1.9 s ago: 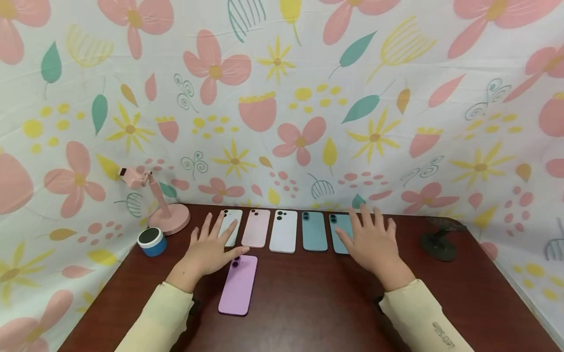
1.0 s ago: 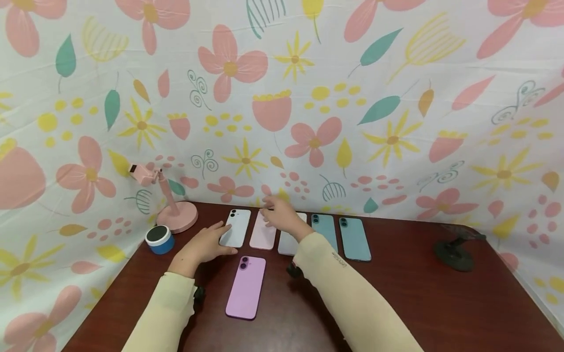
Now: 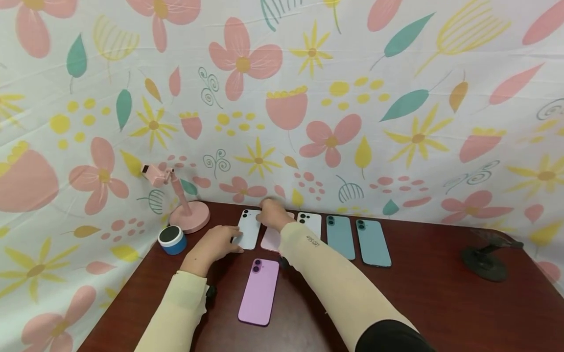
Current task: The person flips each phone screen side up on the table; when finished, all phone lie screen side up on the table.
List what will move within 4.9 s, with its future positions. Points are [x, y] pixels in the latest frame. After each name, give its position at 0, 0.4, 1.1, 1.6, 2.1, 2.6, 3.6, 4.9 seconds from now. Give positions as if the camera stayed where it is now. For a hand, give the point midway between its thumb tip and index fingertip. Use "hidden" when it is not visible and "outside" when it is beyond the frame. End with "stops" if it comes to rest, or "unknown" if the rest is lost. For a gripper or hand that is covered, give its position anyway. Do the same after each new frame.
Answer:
left hand: [252, 242] [253, 242] [253, 242] [252, 242] [253, 243] [253, 243] [256, 242] [259, 231]

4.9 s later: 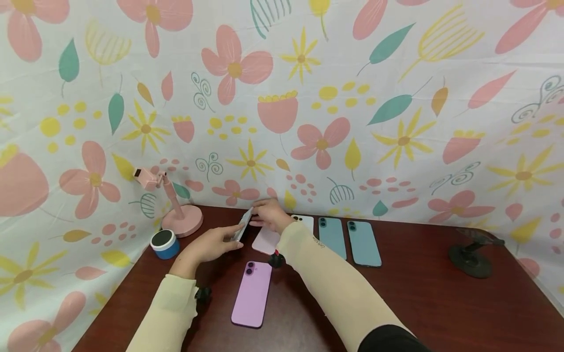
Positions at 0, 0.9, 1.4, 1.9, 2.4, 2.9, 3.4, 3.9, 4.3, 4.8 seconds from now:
small white phone: [242, 226] [239, 228] [238, 230] [237, 230] [234, 230] [233, 231] [233, 232] [235, 235] [235, 235] [239, 229]
left hand: [252, 233] [246, 232] [243, 233] [238, 234] [235, 235] [234, 238] [233, 241] [234, 247] [236, 246] [252, 236]
right hand: [260, 208] [255, 206] [252, 206] [253, 207] [251, 212] [253, 216] [253, 218] [254, 218] [252, 211] [269, 187]

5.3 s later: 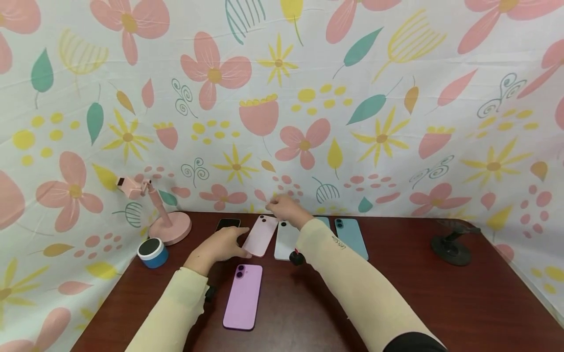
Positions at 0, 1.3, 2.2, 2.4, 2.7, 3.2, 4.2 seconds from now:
left hand: [258, 242] [258, 255] stops
right hand: [277, 207] [277, 220] [272, 211] [272, 215] [277, 216] [275, 216] [275, 211]

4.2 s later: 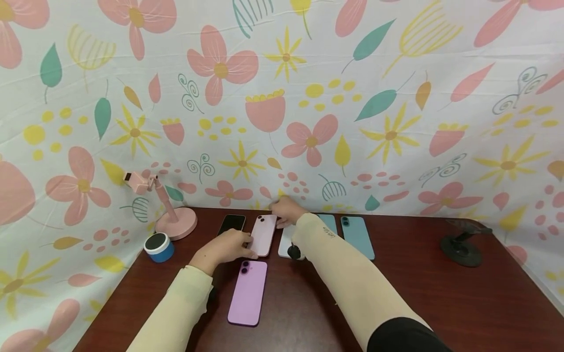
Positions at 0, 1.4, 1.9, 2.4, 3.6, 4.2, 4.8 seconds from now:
left hand: [264, 251] [274, 242] [273, 234] [270, 229] [260, 230] [259, 235] [261, 244]
right hand: [281, 208] [284, 212] [280, 208] [275, 205] [273, 209] [272, 213] [272, 217]

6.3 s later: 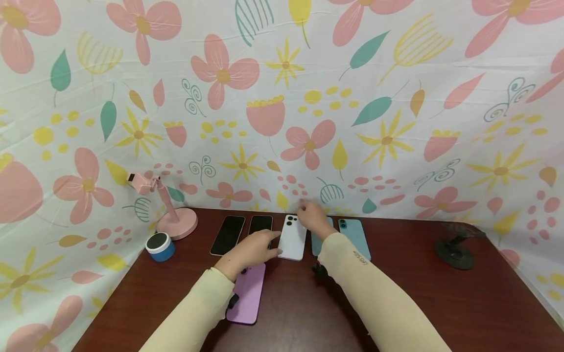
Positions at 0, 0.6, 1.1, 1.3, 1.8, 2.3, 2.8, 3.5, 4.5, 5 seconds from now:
left hand: [290, 242] [295, 252] [294, 256] [296, 252] [295, 257] [295, 257] [295, 259] [296, 253] [299, 250] [302, 251]

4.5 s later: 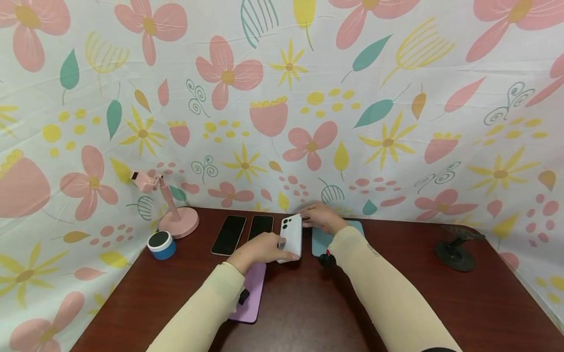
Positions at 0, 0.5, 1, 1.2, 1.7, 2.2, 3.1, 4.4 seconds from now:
left hand: [300, 250] [303, 251] [304, 241] [303, 239] [301, 237] [298, 235] [291, 237] [294, 247]

